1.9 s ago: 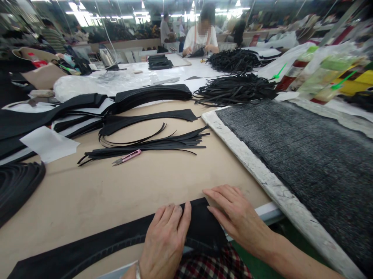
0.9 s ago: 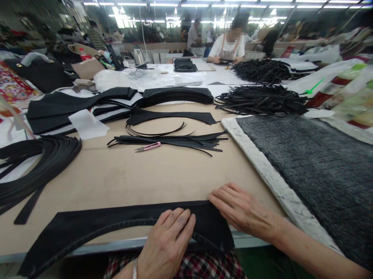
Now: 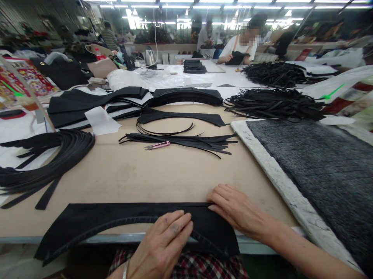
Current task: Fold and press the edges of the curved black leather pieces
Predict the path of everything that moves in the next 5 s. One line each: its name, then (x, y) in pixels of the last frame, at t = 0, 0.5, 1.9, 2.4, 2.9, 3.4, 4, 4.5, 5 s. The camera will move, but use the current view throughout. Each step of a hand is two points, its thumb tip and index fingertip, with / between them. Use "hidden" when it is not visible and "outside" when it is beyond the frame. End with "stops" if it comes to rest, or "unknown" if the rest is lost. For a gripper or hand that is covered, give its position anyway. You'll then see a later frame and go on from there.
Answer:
curved black leather piece: (142, 212) (139, 207) (147, 199) (151, 200) (150, 200) (149, 201) (148, 200) (148, 200) (143, 202)
left hand: (178, 237)/(194, 225) (123, 219)/(129, 199) (183, 214)/(201, 204) (185, 214)/(203, 204) (185, 214)/(208, 204) (184, 215)/(207, 204) (184, 216)/(208, 204) (185, 217)/(208, 205) (191, 211)/(199, 198)
right hand: (211, 207)/(211, 207) (210, 203)/(207, 209) (221, 213)/(213, 209) (223, 211)/(215, 208) (226, 217)/(214, 206) (232, 220)/(212, 202) (233, 221)/(215, 206) (232, 221)/(215, 211) (215, 214)/(216, 215)

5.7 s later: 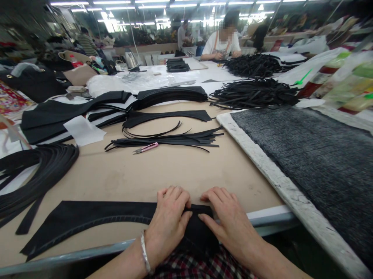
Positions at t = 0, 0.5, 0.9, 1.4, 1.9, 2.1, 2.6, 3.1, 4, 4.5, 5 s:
curved black leather piece: (131, 212) (132, 211) (129, 212) (124, 216) (125, 217) (122, 220) (121, 218) (122, 216) (120, 216) (121, 218) (131, 215)
left hand: (187, 209)/(191, 209) (191, 202)/(194, 210) (186, 197)/(188, 202) (201, 203)/(206, 199) (200, 196)/(202, 202) (202, 199)/(201, 202) (205, 192)/(202, 198) (200, 192)/(203, 195) (199, 190)/(203, 194) (201, 190)/(202, 189) (191, 197)/(200, 191)
right hand: (205, 213)/(201, 205) (203, 212)/(200, 200) (199, 207)/(203, 214) (200, 206)/(195, 210) (201, 205)/(205, 214) (203, 205)/(204, 214) (204, 197)/(204, 206) (201, 196)/(203, 201) (195, 197)/(195, 202) (197, 197)/(198, 202) (213, 196)/(208, 192)

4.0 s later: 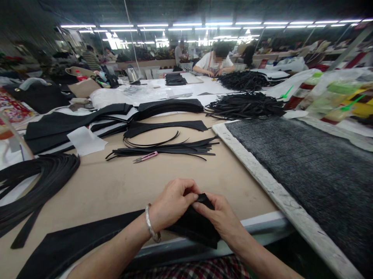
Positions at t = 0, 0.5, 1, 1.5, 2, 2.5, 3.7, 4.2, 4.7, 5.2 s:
curved black leather piece: (124, 222) (124, 225) (133, 222) (143, 217) (146, 216) (148, 215) (135, 223) (137, 226) (154, 142) (169, 119)
left hand: (197, 196)/(201, 200) (199, 197)/(201, 196) (190, 205)/(198, 199) (193, 207)/(201, 202) (189, 212)/(202, 200) (192, 214)/(206, 200) (121, 227)/(130, 209) (82, 242)/(86, 237) (115, 150)/(123, 149) (152, 121)/(150, 118)
right hand: (193, 203)/(194, 209) (196, 204)/(197, 209) (211, 203)/(206, 200) (212, 200)/(204, 199) (215, 202)/(206, 199) (222, 202)/(208, 192) unknown

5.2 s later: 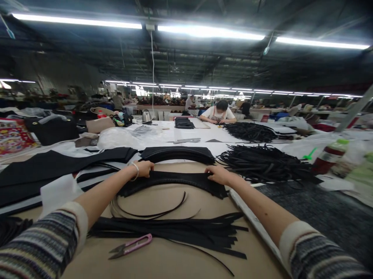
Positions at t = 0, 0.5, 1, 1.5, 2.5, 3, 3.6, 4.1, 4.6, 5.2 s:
curved black leather piece: (175, 177) (164, 196) stops
right hand: (208, 178)/(207, 174) outside unknown

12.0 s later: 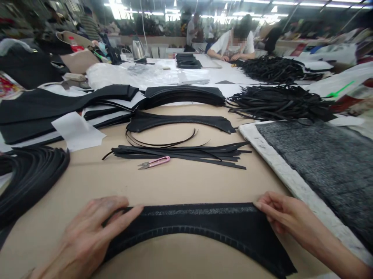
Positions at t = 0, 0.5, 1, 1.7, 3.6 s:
curved black leather piece: (181, 220) (184, 219) (186, 217) (186, 214) (157, 225)
thin black strip: (178, 206) (178, 206) (177, 203) (178, 201) (163, 212)
left hand: (112, 221)/(140, 210) (185, 206)/(185, 209) (186, 205)/(190, 202) (202, 213)/(214, 205) (75, 222)/(98, 208)

